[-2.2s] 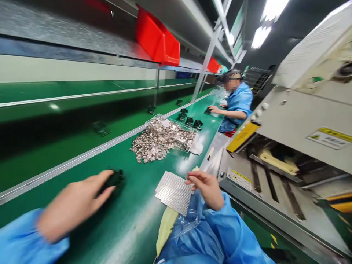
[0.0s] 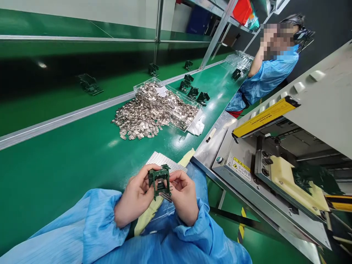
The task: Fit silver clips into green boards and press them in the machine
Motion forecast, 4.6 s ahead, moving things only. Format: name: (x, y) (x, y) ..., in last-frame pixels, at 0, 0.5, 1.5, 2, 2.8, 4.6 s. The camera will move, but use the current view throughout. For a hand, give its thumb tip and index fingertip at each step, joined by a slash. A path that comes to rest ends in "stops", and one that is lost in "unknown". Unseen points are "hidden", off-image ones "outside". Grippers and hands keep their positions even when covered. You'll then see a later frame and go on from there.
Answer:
green plastic board: (159, 182) (166, 196) (178, 160) (173, 154) (180, 164) outside
green plastic board: (308, 177) (308, 177) (308, 177) (308, 177) (308, 177) (339, 185)
silver gridded sheet: (165, 170) (165, 170) (168, 183) (170, 182) (168, 180) (165, 174)
left hand: (160, 183)/(159, 171) (166, 201)/(167, 184) (176, 163)/(176, 152) (175, 158)/(171, 147) (176, 170)/(178, 157) outside/(341, 164)
right hand: (161, 183)/(170, 183) (169, 200)/(178, 200) (178, 180)/(173, 188) (182, 185)/(179, 190) (183, 170)/(181, 169) outside

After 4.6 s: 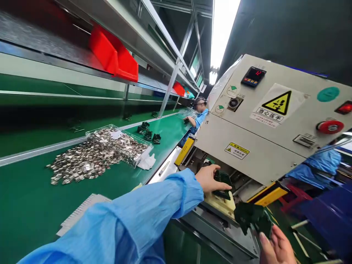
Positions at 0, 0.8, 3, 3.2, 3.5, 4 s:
green plastic board: (253, 219) (220, 187) hidden hidden hidden hidden
green plastic board: (222, 183) (154, 211) outside (24, 131) stops
left hand: (231, 190)/(220, 169) (153, 222)/(159, 200) outside unknown
right hand: (260, 231)/(268, 224) (231, 197)/(233, 184) (140, 175)/(141, 175) (124, 163)/(126, 165) (100, 171)/(108, 160) (99, 171)/(102, 166)

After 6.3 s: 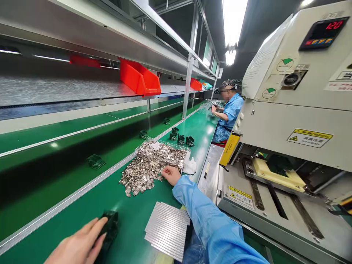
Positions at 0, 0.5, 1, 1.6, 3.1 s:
green plastic board: (108, 229) hidden hidden (168, 211) (172, 227)
small silver clip: (161, 175) (173, 179) (190, 212) (180, 213) hidden
right hand: (160, 173)/(163, 175) (174, 176)/(174, 179) (193, 209)/(192, 211) (181, 219)/(181, 224) (172, 229)/(183, 231)

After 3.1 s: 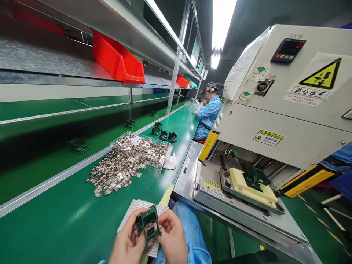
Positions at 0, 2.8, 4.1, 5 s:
green plastic board: (149, 224) (147, 205) (146, 207) (163, 227)
silver gridded sheet: (144, 224) (151, 230) (138, 235) (149, 222)
left hand: (151, 227)/(149, 213) (146, 208)/(143, 197) (143, 214)/(142, 201) (159, 236)/(158, 212)
right hand: (148, 226)/(159, 226) (174, 231)/(173, 237) (149, 210)/(148, 211) (166, 256)/(170, 204)

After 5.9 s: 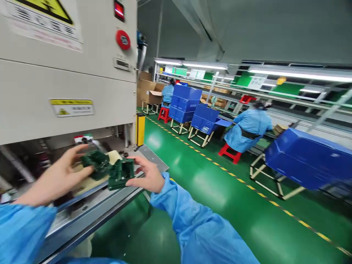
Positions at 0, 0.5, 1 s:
green plastic board: (93, 158) (100, 160) outside
green plastic board: (121, 174) (134, 164) (91, 154)
right hand: (121, 187)/(124, 159) (139, 169)/(140, 151) (93, 159)/(92, 143)

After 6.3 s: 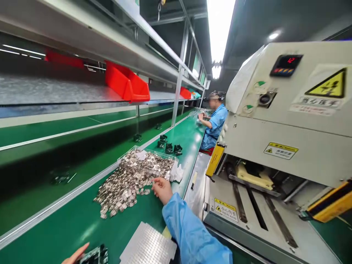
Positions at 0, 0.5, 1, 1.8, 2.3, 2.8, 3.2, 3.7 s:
green plastic board: hidden hidden hidden (157, 239) (157, 242) (155, 241) (156, 247) (158, 242)
small silver clip: (153, 181) (161, 185) (182, 224) hidden hidden hidden hidden hidden
right hand: (152, 183)/(153, 182) (161, 185)/(160, 186) (182, 219)/(181, 223) (163, 238)/(161, 242) (163, 240)/(164, 244) (159, 245)/(165, 241) (159, 250)/(168, 248) (178, 251)/(180, 255)

